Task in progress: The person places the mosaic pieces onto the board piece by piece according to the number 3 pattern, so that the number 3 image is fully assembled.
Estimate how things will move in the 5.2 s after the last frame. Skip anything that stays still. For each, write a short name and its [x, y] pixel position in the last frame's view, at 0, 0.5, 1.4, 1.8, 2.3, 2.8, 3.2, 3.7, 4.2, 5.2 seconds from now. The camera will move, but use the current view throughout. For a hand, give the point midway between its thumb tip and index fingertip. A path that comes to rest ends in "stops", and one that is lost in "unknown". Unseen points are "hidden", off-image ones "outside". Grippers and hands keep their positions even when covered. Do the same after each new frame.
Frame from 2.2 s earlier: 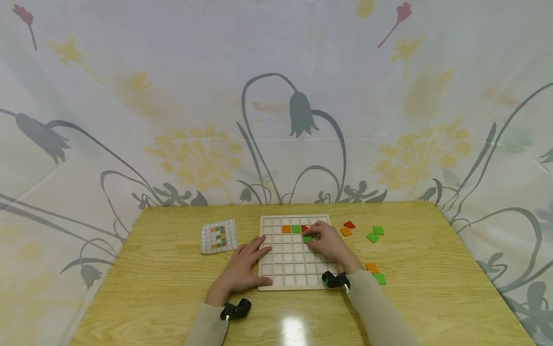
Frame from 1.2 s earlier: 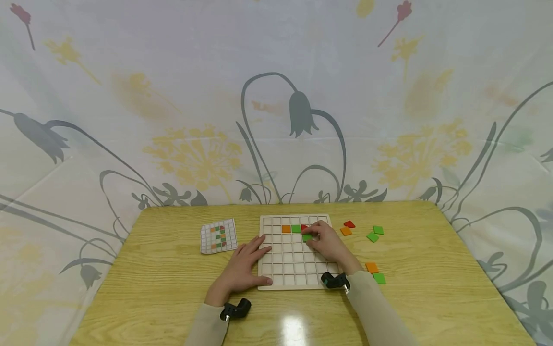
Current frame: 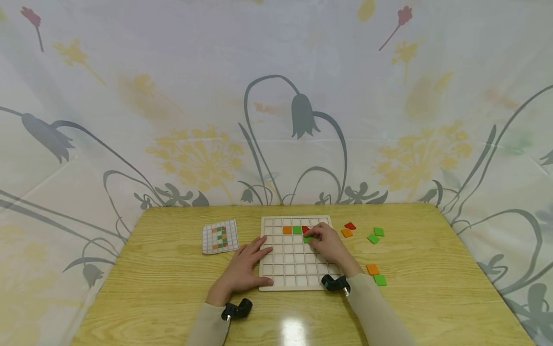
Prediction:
right hand: [308, 239] [311, 235] [341, 238] [347, 236] stops

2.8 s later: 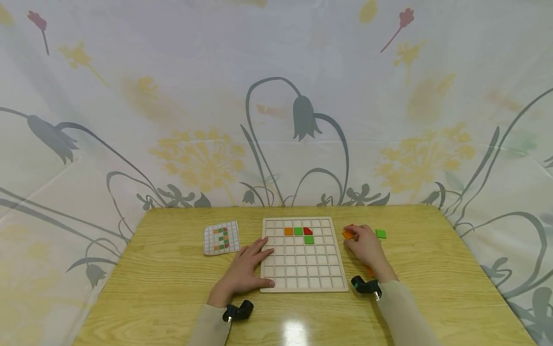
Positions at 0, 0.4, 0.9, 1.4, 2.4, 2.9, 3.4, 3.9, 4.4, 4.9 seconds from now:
orange square mosaic tile: [348, 235] [347, 237] [348, 237] [347, 238] [349, 238] [347, 238] [342, 240] [333, 242] [324, 245] [318, 247]
right hand: [347, 234] [346, 235] [347, 238] [346, 238] [349, 236] [346, 238] [340, 239] [332, 242] [324, 244] [319, 246]

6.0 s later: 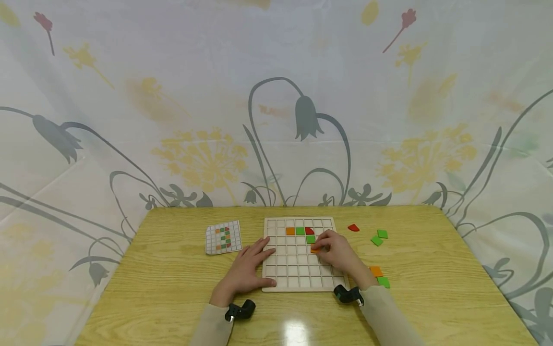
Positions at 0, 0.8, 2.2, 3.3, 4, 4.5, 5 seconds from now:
right hand: [315, 251] [316, 251] [314, 250] [314, 249] [317, 248] [325, 247] [340, 250]

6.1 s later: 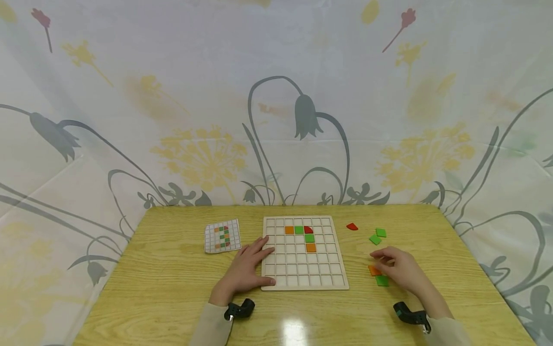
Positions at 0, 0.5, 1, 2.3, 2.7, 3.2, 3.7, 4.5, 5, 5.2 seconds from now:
green square mosaic tile: [382, 281] [382, 281] [381, 280] [379, 274] [364, 264] [346, 254] [333, 252] [311, 248] [302, 247] [301, 247]
right hand: [372, 260] [380, 269] [380, 277] [375, 273] [362, 263] [345, 255] [334, 253] [313, 248] [303, 247] [302, 247]

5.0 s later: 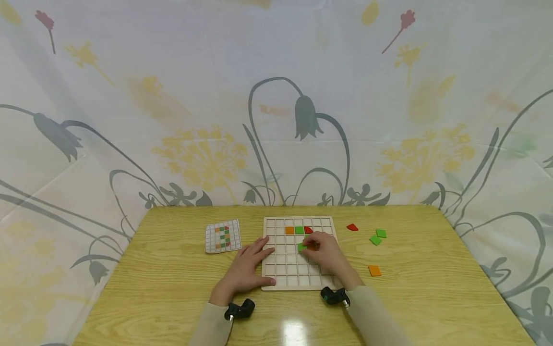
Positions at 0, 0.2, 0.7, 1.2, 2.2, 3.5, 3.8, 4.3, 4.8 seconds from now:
right hand: [304, 248] [302, 248] [302, 249] [302, 249] [311, 247] [366, 255] [372, 259] [374, 261] [374, 266]

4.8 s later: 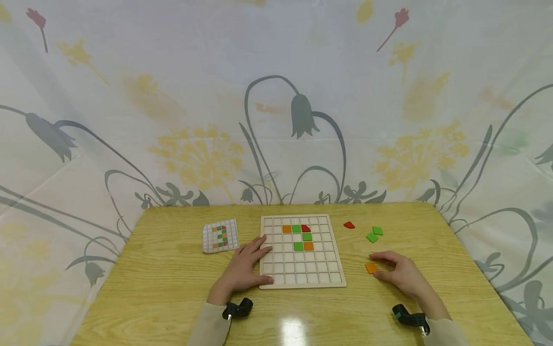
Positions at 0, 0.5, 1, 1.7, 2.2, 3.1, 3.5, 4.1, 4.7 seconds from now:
green square mosaic tile: [372, 237] [372, 237] [372, 237] [371, 239] [370, 241] [362, 246] [349, 244] [325, 248] [313, 252]
right hand: [371, 263] [370, 262] [377, 245] [372, 242] [371, 243] [363, 246] [349, 244] [328, 248] [315, 253]

